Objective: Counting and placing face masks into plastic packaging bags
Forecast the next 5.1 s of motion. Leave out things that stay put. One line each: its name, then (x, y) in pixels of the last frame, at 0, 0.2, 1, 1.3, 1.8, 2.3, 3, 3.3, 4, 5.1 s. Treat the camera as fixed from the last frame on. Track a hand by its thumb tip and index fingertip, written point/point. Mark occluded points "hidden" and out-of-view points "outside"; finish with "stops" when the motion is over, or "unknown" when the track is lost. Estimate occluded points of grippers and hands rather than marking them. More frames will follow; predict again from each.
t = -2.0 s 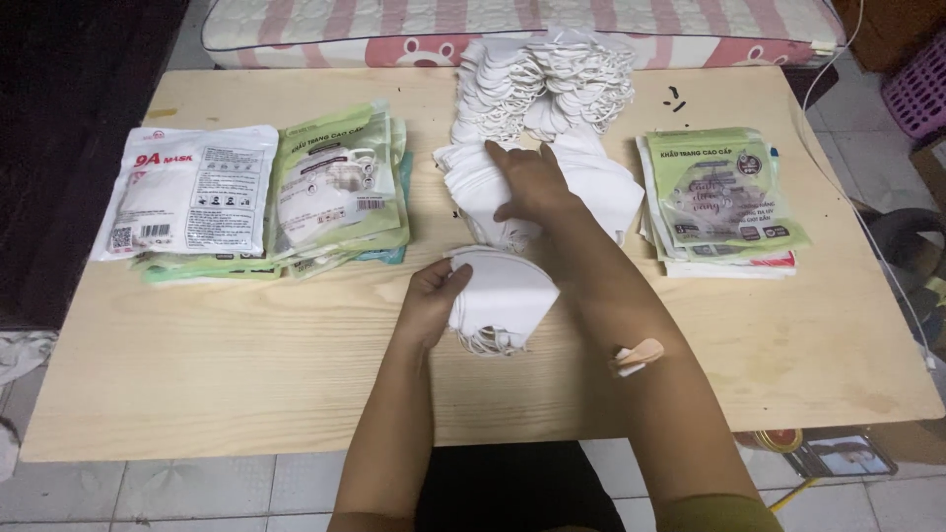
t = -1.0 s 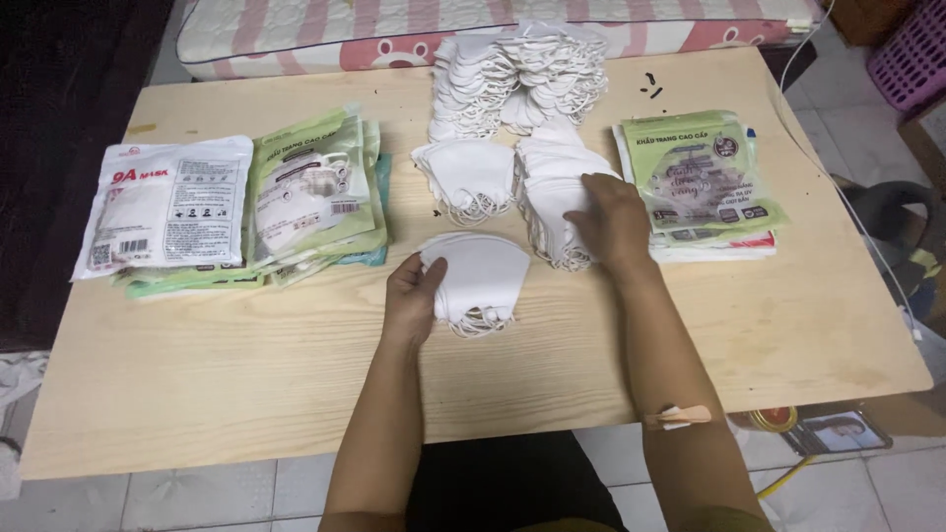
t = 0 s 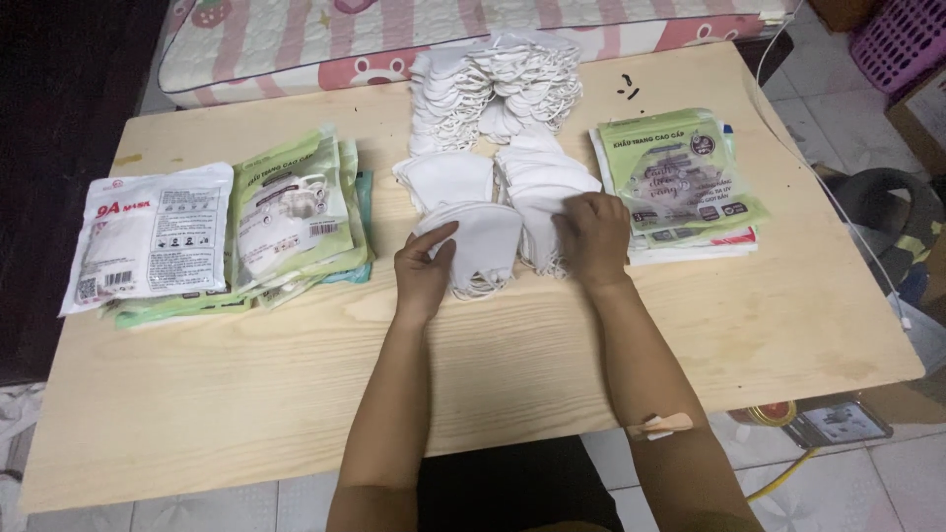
white folded face mask: (547, 222) (552, 225) (549, 225) (549, 227) (504, 258) (480, 247) (471, 247) hidden hidden hidden
white folded face mask: hidden hidden hidden hidden hidden (540, 220) (546, 248) (492, 263) (481, 251) hidden
white folded face mask: hidden hidden hidden hidden hidden hidden hidden hidden (532, 218) (497, 260)
left hand: (453, 246)/(452, 223) (448, 246)/(448, 226) (448, 245)/(452, 223) (447, 246)/(450, 225) (435, 228)/(454, 223) (444, 238)/(447, 232) (441, 234)/(448, 233) (442, 233)/(450, 233) (447, 235)/(455, 230) (444, 243)/(453, 230)
right hand: (560, 217)/(566, 202) (566, 213)/(578, 204) (573, 210)/(572, 204) (572, 219)/(574, 202) (509, 234)/(508, 214) (545, 214)/(546, 188) (552, 241)/(558, 209) (489, 248)/(490, 223) (525, 208)/(522, 188) (501, 233)/(496, 218)

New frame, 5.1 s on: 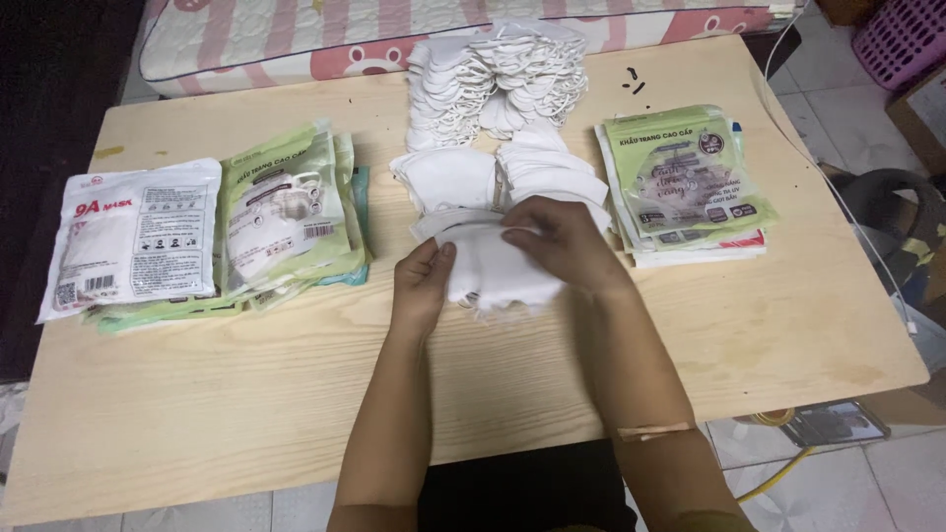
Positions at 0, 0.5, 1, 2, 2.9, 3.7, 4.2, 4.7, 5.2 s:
white folded face mask: (504, 266) (490, 268) (471, 250) hidden hidden hidden hidden hidden hidden
white folded face mask: hidden (570, 216) (536, 216) (498, 273) (497, 281) (467, 251) (469, 251) hidden hidden
white folded face mask: hidden hidden hidden hidden hidden (534, 216) (559, 213) (498, 273) (489, 270)
left hand: (447, 245)/(456, 232) (461, 252)/(467, 240) (424, 235)/(428, 223) (452, 249)/(459, 238) (445, 247)/(455, 238) (421, 234)/(424, 223) (426, 235)/(427, 225) (448, 242)/(451, 229) (453, 247)/(458, 233)
right hand: (508, 237)/(503, 223) (485, 240)/(482, 230) (543, 218)/(546, 193) (495, 253)/(495, 230) (490, 253)/(489, 234) (546, 215)/(550, 186) (567, 199)/(576, 186) (494, 254)/(494, 226) (488, 246)/(491, 227)

